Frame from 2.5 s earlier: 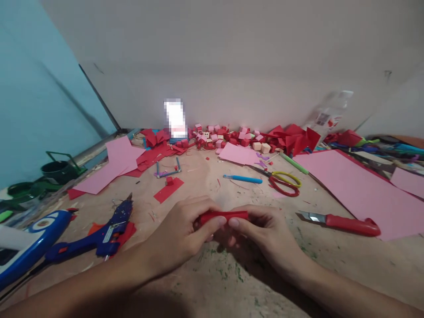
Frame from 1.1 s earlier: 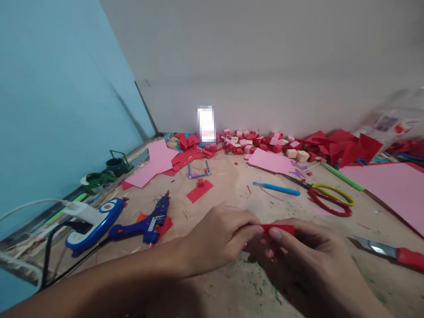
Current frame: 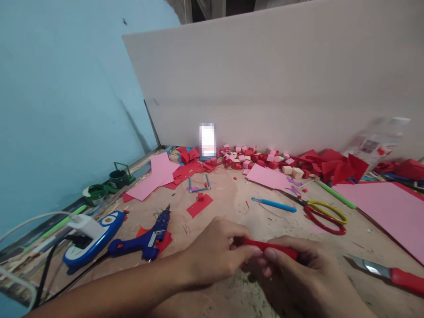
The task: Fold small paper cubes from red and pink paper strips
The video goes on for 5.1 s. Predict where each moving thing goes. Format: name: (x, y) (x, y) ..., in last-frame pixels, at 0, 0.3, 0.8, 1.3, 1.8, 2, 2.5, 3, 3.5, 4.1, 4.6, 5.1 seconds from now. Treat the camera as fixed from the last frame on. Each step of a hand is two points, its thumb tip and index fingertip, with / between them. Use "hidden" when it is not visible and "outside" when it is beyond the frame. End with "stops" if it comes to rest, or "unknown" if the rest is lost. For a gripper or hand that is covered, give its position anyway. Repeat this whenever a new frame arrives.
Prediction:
red paper strip: (268, 248) (266, 239) (267, 233) (268, 238) (265, 244) (267, 245) (264, 234) (265, 238) (270, 236) (266, 232) (267, 236) (266, 236)
left hand: (259, 254)/(253, 268) (260, 244)/(249, 259) (261, 234)/(247, 252) (262, 237)/(256, 250) (261, 248)/(258, 266) (263, 249)/(261, 269) (258, 237)/(264, 242) (257, 239)/(261, 234) (256, 240)/(254, 238) (256, 236)/(256, 240) stops
right hand: (262, 249)/(260, 264) (264, 239)/(262, 256) (273, 232)/(268, 246) (267, 241)/(260, 244) (267, 246)/(260, 257) (271, 247)/(262, 259) (270, 239)/(260, 238) (272, 245)/(262, 233) (274, 235)/(263, 237) (272, 248)/(259, 224) (268, 257)/(259, 226) (268, 249)/(259, 242)

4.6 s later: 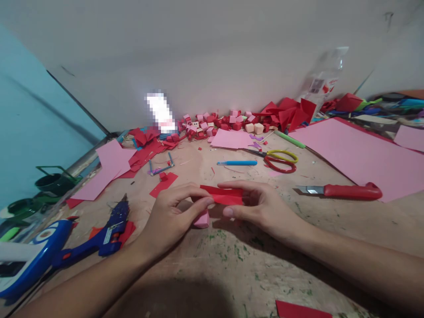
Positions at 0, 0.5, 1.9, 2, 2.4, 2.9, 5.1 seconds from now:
red paper strip: (221, 195) (221, 196) (224, 200) (225, 200) (224, 196) (220, 202) (215, 203)
left hand: (211, 199)/(213, 205) (210, 197)/(212, 205) (213, 199)/(209, 223) (212, 197)/(208, 221) (211, 196)/(206, 219) (216, 202)/(211, 222) (210, 200)/(213, 203)
right hand: (219, 215)/(214, 189) (221, 207)/(215, 203) (219, 206)/(221, 217) (218, 205)/(224, 219) (219, 206)/(222, 216) (219, 207)/(217, 220) unknown

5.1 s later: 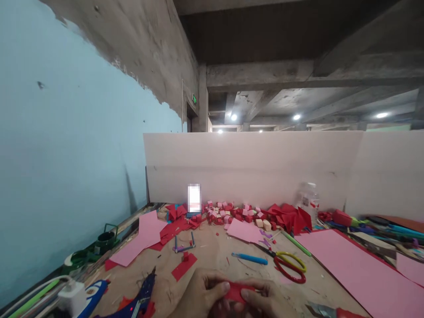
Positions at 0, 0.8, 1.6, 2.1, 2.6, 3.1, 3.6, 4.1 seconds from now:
left hand: (233, 282)/(232, 294) (238, 285)/(236, 296) (237, 283)/(237, 298) (235, 282)/(233, 285) (234, 285)/(234, 304) (233, 279)/(232, 301) (236, 286)/(236, 309) (234, 288)/(235, 311)

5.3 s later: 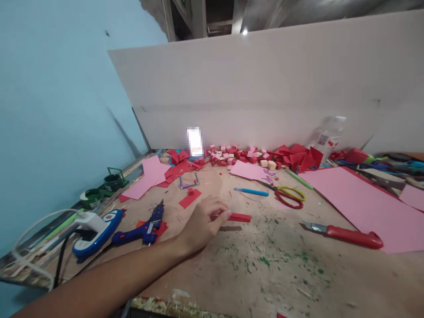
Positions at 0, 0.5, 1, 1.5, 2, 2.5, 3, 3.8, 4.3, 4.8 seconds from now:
left hand: (230, 210)/(229, 221) (232, 213)/(232, 223) (231, 208)/(231, 219) (232, 210)/(232, 222) (234, 218)/(233, 207) (233, 216)/(235, 217) (232, 213)/(236, 214) (230, 210)/(228, 222) (235, 217)/(234, 225) (234, 220)/(233, 227)

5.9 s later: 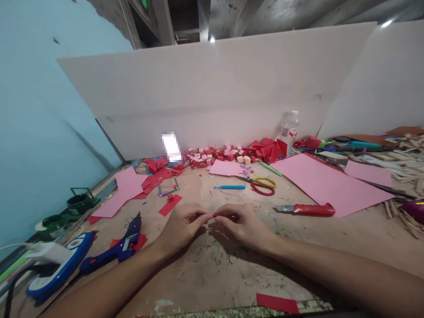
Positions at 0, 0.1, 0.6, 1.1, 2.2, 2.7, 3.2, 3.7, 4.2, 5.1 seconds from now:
red paper strip: (213, 216) (215, 217) (215, 221) (217, 224) (218, 226) (217, 226) (217, 225) (221, 220) (217, 222) (221, 218)
left hand: (211, 215)/(213, 223) (212, 217)/(214, 224) (212, 221)/(215, 228) (216, 224)/(218, 226) (216, 224)/(217, 227) (215, 224)/(215, 229) (215, 223)/(216, 226) (211, 217)/(211, 223) stops
right hand: (219, 219)/(214, 224) (219, 220)/(213, 226) (220, 221)/(215, 227) (219, 222)/(217, 230) (218, 225)/(213, 235) (218, 225)/(214, 236) (218, 225)/(213, 234) (219, 222)/(212, 228) (219, 223)/(212, 231) (219, 221)/(212, 226)

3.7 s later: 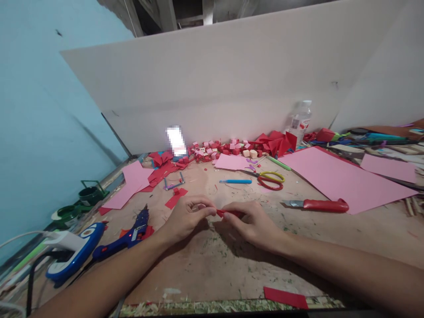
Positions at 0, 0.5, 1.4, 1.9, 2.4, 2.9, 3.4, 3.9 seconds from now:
left hand: (216, 210)/(216, 216) (219, 214)/(219, 218) (218, 212)/(219, 216) (221, 218)/(219, 221) (221, 219)/(223, 224) (222, 220)/(221, 229) (221, 218)/(231, 224) (221, 216)/(227, 228)
right hand: (224, 215)/(217, 221) (224, 216)/(217, 224) (224, 214)/(217, 219) (225, 214)/(221, 219) (228, 215)/(224, 219) (222, 208)/(226, 220) (219, 209)/(224, 217) (219, 214)/(221, 217)

